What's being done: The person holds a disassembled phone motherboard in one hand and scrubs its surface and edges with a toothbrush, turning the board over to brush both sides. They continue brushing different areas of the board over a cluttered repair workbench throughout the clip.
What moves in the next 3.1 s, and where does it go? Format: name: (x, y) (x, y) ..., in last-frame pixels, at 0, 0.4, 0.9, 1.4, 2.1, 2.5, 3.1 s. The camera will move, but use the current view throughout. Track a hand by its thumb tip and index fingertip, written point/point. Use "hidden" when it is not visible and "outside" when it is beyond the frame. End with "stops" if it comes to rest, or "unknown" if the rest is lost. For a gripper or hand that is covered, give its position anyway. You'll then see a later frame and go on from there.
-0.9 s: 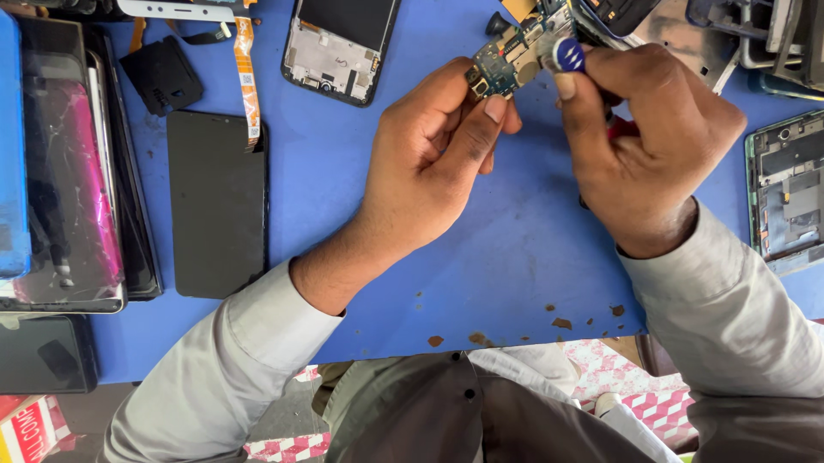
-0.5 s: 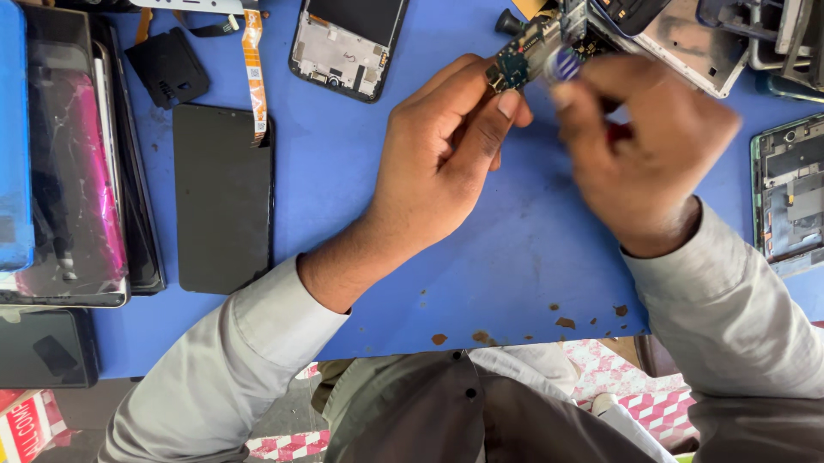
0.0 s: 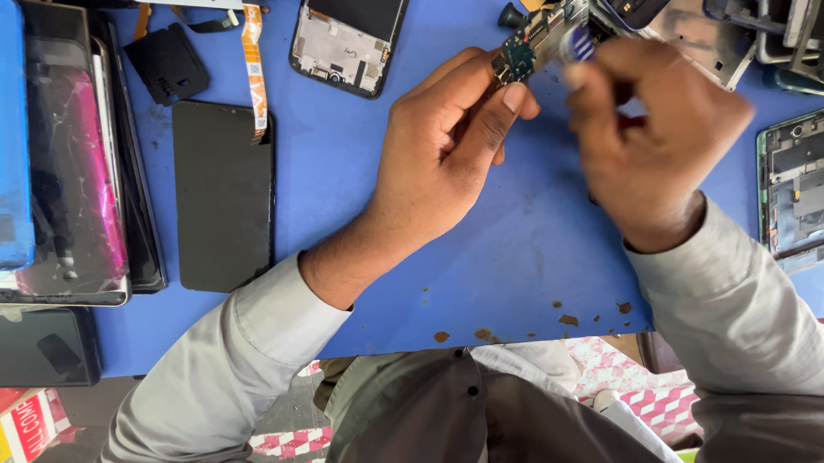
phone motherboard: (541, 40) (543, 45) (543, 37) (522, 32) (537, 30) (528, 36) (527, 36)
blue-headed toothbrush: (582, 46) (606, 28) (547, 75) (584, 30) (541, 70) (594, 31) (597, 30)
left hand: (523, 89)/(524, 116) (526, 94)/(528, 117) (515, 85)/(526, 111) (498, 74)/(518, 89) (489, 65)/(515, 73) (495, 67)/(520, 87) (494, 65)/(515, 94)
right hand: (578, 74)/(594, 78) (592, 72)/(609, 66) (570, 84)/(601, 82) (579, 65)/(601, 64) (564, 76)/(591, 74) (583, 79)/(600, 71) (581, 79)/(601, 73)

